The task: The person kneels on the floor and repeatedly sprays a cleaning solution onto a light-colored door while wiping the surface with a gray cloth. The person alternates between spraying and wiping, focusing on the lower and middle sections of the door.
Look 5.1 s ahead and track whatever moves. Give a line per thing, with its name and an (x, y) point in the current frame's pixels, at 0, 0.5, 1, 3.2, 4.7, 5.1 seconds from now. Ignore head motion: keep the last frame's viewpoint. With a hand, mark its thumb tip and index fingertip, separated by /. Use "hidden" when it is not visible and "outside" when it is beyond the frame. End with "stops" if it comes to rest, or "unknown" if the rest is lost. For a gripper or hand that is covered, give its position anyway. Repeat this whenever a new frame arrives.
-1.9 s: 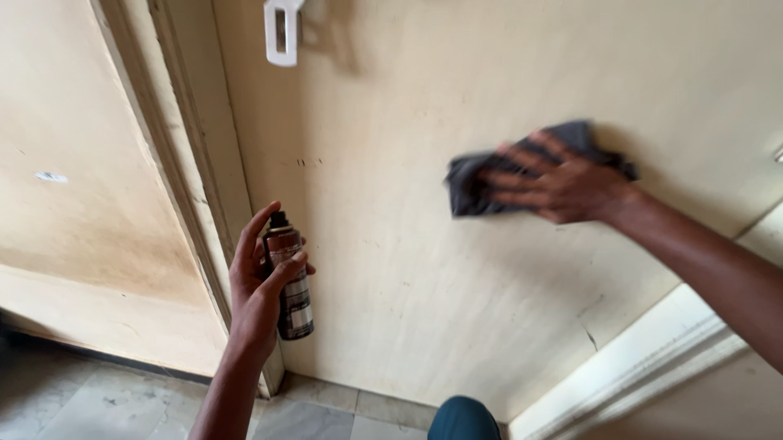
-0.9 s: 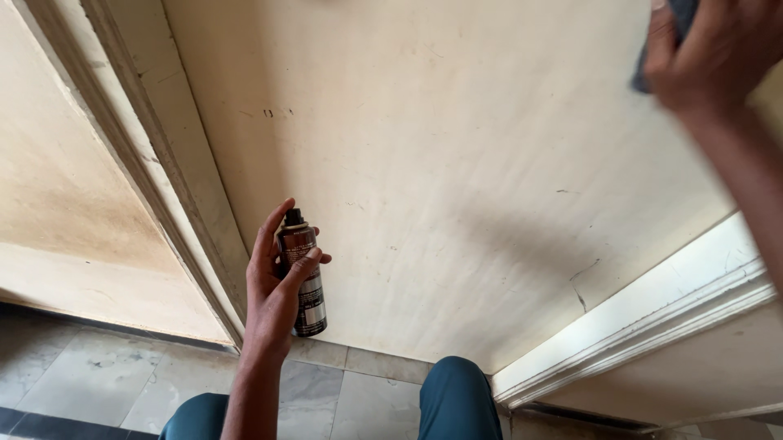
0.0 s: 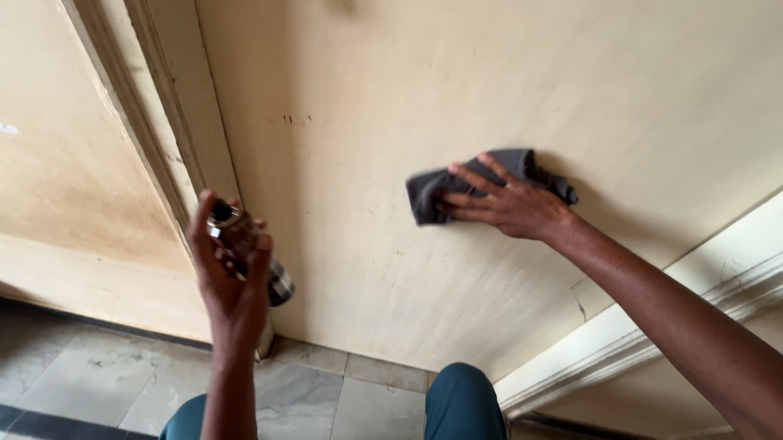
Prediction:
brown spray can: (251, 254) (216, 267) (210, 277) (331, 271) (468, 229) (542, 126)
dark gray cloth: (483, 188) (495, 76) outside (565, 116) (600, 193) (545, 212)
left hand: (264, 240)/(209, 198) (225, 247)/(164, 209) (218, 255)/(159, 219) (341, 255)/(305, 209) (492, 224)/(477, 161) (571, 133)/(607, 77)
right hand: (484, 190)/(441, 196) (465, 126)/(450, 92) (414, 58)/outside (562, 161)/(565, 132) (577, 220)/(583, 189) (540, 233)/(537, 201)

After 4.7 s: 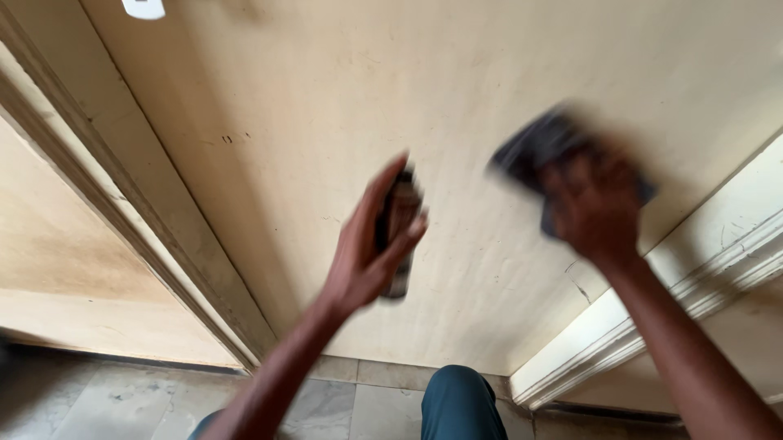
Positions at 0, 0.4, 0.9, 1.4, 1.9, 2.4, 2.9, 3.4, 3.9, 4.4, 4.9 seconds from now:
brown spray can: (399, 235) (469, 111) (522, 95) (561, 91) (553, 97) (550, 98) (545, 104) (546, 105) (544, 105) stops
dark gray cloth: (566, 165) (516, 194) (614, 120) (667, 180) (559, 199) (579, 218) (558, 205) (579, 252) (617, 213) (548, 268) (567, 187)
left hand: (421, 225)/(398, 162) (501, 112)/(524, 45) (545, 102)/(588, 35) (587, 94)/(635, 18) (576, 102)/(630, 31) (566, 107)/(616, 41) (567, 110)/(610, 43) (564, 115)/(605, 52) (569, 110)/(601, 50) (563, 107)/(596, 49) (558, 116)/(604, 55)
right hand: (548, 198)/(547, 164) (517, 217)/(504, 184) (561, 149)/(575, 103) (635, 174)/(700, 164) (543, 226)/(548, 190) (550, 238)/(578, 216) (517, 228)/(544, 203) (552, 247)/(598, 251) (568, 215)/(628, 202) (515, 258)/(560, 247) (546, 198)/(569, 167)

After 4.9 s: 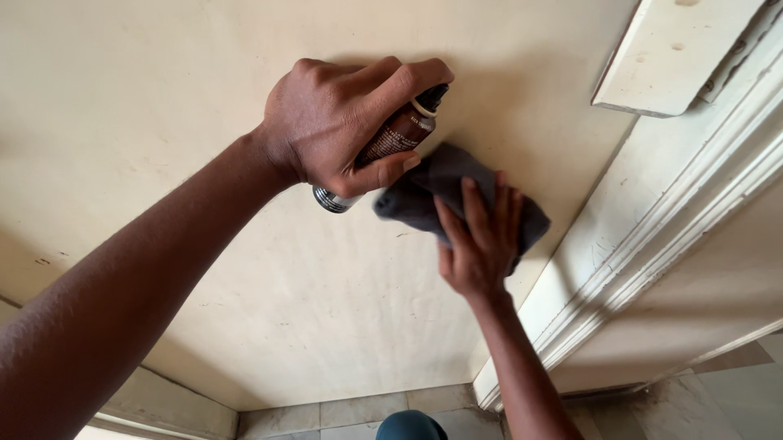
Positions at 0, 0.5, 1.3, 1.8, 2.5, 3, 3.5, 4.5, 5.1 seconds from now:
brown spray can: (382, 147) (380, 152) (276, 271) (225, 341) (221, 377) (179, 376) (77, 398) (167, 398) (167, 392)
dark gray cloth: (462, 205) (522, 180) (490, 146) (463, 98) (443, 146) (404, 227) (432, 112) (340, 255) (313, 232)
left hand: (406, 150)/(433, 71) (408, 151)/(430, 69) (299, 259)/(252, 206) (230, 326)/(186, 291) (244, 367)/(218, 312) (193, 360)/(145, 322) (73, 376)/(2, 359) (173, 371)/(136, 327) (177, 364)/(137, 327)
right hand: (445, 221)/(458, 184) (466, 202)/(483, 171) (460, 191)/(465, 138) (467, 147)/(432, 106) (457, 177)/(416, 152) (411, 237)/(369, 242) (399, 171)/(382, 120) (341, 271)/(307, 262) (317, 262)/(283, 239)

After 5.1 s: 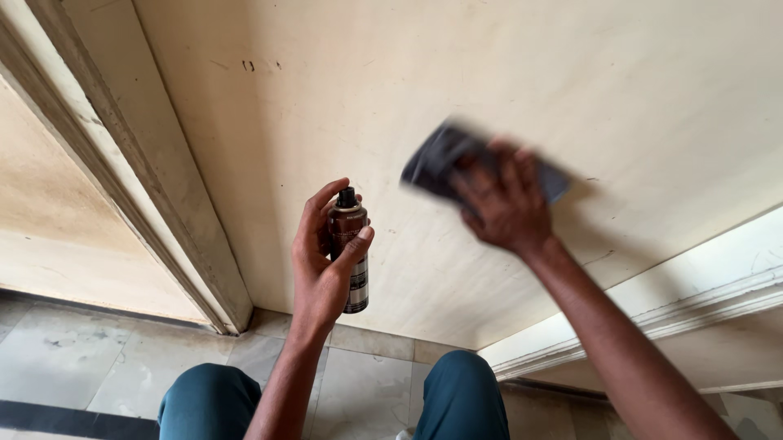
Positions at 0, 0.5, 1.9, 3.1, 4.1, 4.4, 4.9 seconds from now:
brown spray can: (351, 252) (330, 251) (269, 228) (282, 229) (266, 231) (260, 234) (252, 236)
dark gray cloth: (480, 171) (574, 71) (447, 195) (516, 112) (431, 194) (526, 71) (463, 89)
left hand: (369, 231)/(345, 183) (348, 227)/(320, 182) (283, 208)/(248, 163) (299, 213)/(270, 167) (282, 211)/(250, 166) (275, 212)/(243, 168) (265, 216)/(229, 172)
right hand: (462, 200)/(452, 167) (515, 114)/(539, 50) (439, 219)/(421, 196) (479, 154)/(481, 105) (433, 202)/(402, 192) (475, 125)/(493, 61) (435, 133)/(422, 86)

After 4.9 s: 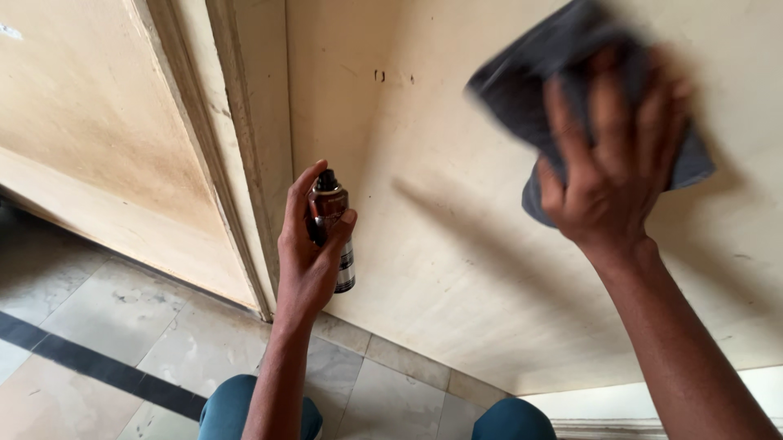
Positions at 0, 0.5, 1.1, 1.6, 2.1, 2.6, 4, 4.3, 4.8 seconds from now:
brown spray can: (334, 235) (322, 229) (332, 236) (336, 235) (336, 232) (338, 233) (406, 255) (397, 257) (392, 249)
dark gray cloth: (585, 112) (514, 164) (503, 188) (458, 179) (498, 129) (528, 142) (636, 218) (601, 213) (543, 186)
left hand: (350, 216)/(323, 167) (338, 210)/(308, 160) (350, 217)/(322, 167) (353, 216)/(326, 166) (353, 214)/(326, 165) (357, 213)/(330, 164) (426, 240)/(411, 190) (419, 239)/(403, 189) (411, 234)/(393, 184)
right hand: (539, 155)/(539, 103) (503, 181)/(479, 156) (498, 206)/(469, 184) (455, 191)/(429, 176) (491, 158)/(463, 134) (517, 169)/(495, 137) (606, 245)/(609, 209) (593, 232)/(565, 208) (541, 201)/(513, 177)

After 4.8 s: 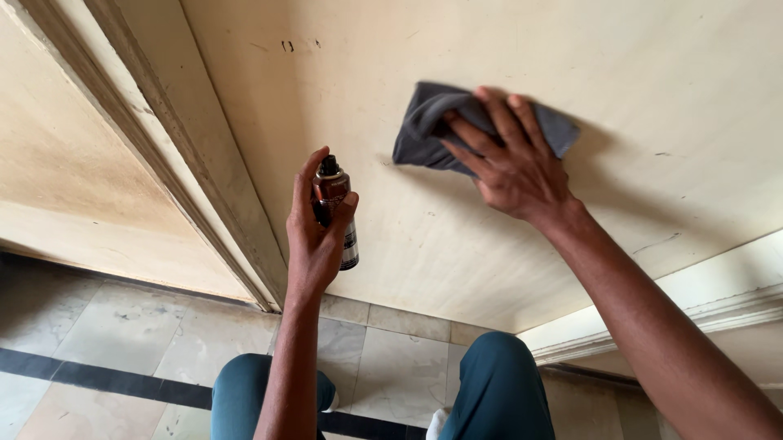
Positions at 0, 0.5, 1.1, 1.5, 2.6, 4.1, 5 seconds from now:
brown spray can: (336, 215) (325, 213) (332, 213) (337, 219) (313, 215) (451, 284) (467, 288)
dark gray cloth: (480, 130) (455, 111) (520, 189) (483, 200) (429, 115) (494, 266) (448, 230)
left hand: (352, 197)/(324, 152) (340, 193)/(309, 149) (348, 196)/(317, 151) (350, 200)/(325, 156) (327, 193)/(295, 151) (471, 255)/(466, 220) (489, 268)/(468, 224)
right hand: (482, 145)/(448, 126) (454, 136)/(421, 113) (518, 208)/(493, 191) (486, 207)/(452, 195) (429, 141)/(401, 123) (513, 243)/(470, 230) (489, 277)/(495, 241)

